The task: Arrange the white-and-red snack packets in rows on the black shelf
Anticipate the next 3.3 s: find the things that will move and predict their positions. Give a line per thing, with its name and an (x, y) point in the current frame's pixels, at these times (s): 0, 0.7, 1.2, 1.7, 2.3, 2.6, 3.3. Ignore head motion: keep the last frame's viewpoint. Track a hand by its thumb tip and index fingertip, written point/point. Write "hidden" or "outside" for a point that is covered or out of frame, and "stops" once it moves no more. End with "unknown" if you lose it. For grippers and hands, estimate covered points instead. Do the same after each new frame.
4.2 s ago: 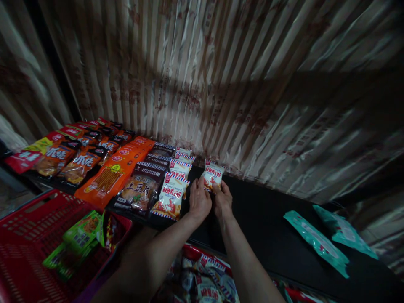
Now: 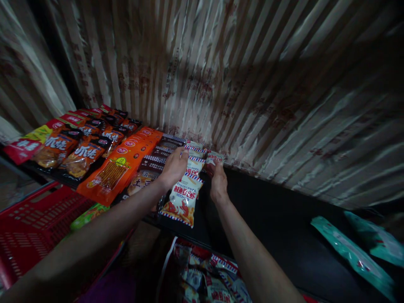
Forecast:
left hand: (187, 151)/(189, 150) (190, 206)/(182, 183) (189, 202)/(182, 182) (189, 202)/(182, 180) (191, 203)/(186, 183) (202, 227)/(202, 204) (200, 253)/(211, 233)
right hand: (221, 162)/(212, 160) (213, 178)/(205, 174) (210, 179)/(202, 174) (209, 179)/(202, 174) (226, 197)/(213, 188) (235, 220)/(217, 207) (247, 264)/(223, 241)

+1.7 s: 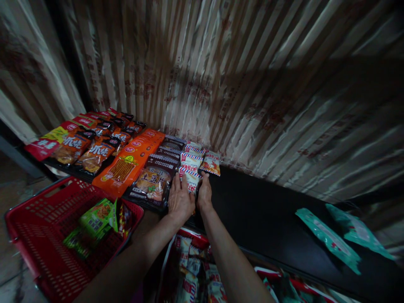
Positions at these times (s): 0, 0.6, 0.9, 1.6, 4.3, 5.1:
left hand: (190, 194)/(184, 176) (191, 194)/(187, 177) (201, 211)/(201, 194) (200, 230)/(208, 215) (213, 166)/(218, 169) outside
right hand: (207, 174)/(201, 171) (221, 188)/(211, 183) (228, 206)/(214, 198) (236, 236)/(219, 224) (227, 170)/(223, 168) (189, 299)/(187, 298)

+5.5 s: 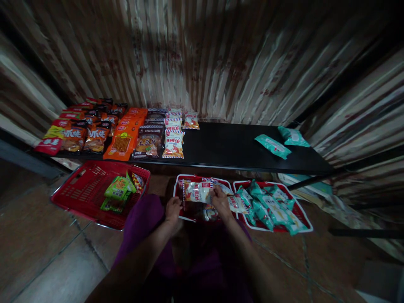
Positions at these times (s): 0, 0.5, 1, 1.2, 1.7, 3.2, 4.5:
white-and-red snack packet: (199, 193) (202, 199) (200, 208) (201, 210) (200, 212) (173, 217) (197, 197)
left hand: (182, 198)/(181, 199) (184, 200)/(187, 200) (178, 215)/(182, 223) (180, 218)/(183, 225) (183, 218)/(186, 213) (174, 188)/(173, 187) (189, 192)/(186, 187)
right hand: (211, 189)/(209, 190) (215, 180)/(214, 182) (208, 176)/(211, 179) (208, 176)/(212, 182) (205, 173)/(207, 177) (194, 232)/(194, 228) (210, 217)/(214, 218)

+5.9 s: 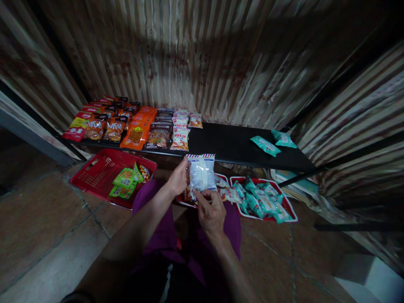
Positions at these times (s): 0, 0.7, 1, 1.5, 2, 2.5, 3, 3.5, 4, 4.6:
white-and-red snack packet: (201, 175) (203, 175) (205, 176) (205, 180) (201, 183) (201, 183) (200, 184) (199, 183) (202, 184) (203, 187)
left hand: (188, 156)/(199, 163) (193, 155)/(193, 161) (195, 155)/(196, 162) (201, 162)/(199, 161) (202, 163)/(198, 166) (200, 162)/(199, 164) (203, 163)/(202, 167) (203, 163)/(202, 166) (203, 166)/(203, 169) (207, 166)/(206, 169)
right hand: (202, 198)/(193, 190) (214, 200)/(214, 196) (203, 195)/(205, 191) (205, 199)/(208, 193) (220, 195)/(218, 190) (220, 195)/(220, 194) (214, 191)/(216, 181) (195, 200)/(204, 180) (187, 202)/(205, 180) (199, 202)/(211, 183)

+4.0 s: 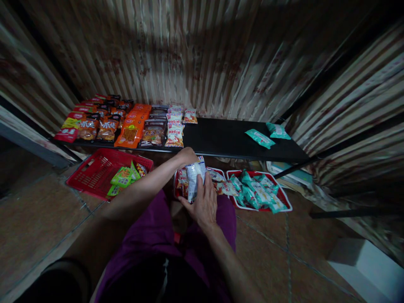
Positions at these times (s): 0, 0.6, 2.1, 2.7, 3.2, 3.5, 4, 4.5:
white-and-red snack packet: (196, 179) (197, 182) (204, 163) (206, 149) (202, 141) (203, 128) (199, 119) (197, 117)
left hand: (197, 161)/(196, 164) (201, 161)/(199, 164) (201, 148)/(200, 148) (203, 151)/(202, 150) (198, 143)/(193, 138) (197, 136)/(195, 127) (196, 131)/(193, 123) (198, 131)/(193, 121)
right hand: (181, 197)/(198, 175) (193, 197)/(205, 178) (213, 169)/(208, 166) (209, 154)/(208, 154) (207, 142)/(206, 143) (206, 132)/(206, 133) (203, 122)/(205, 123) (200, 121)/(201, 122)

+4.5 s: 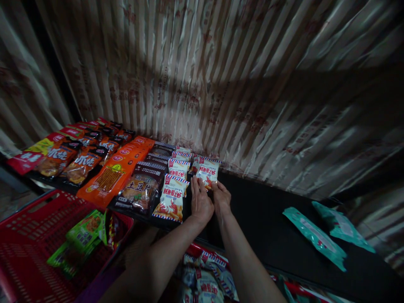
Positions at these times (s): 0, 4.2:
right hand: (211, 180)/(213, 180) (208, 162)/(206, 168)

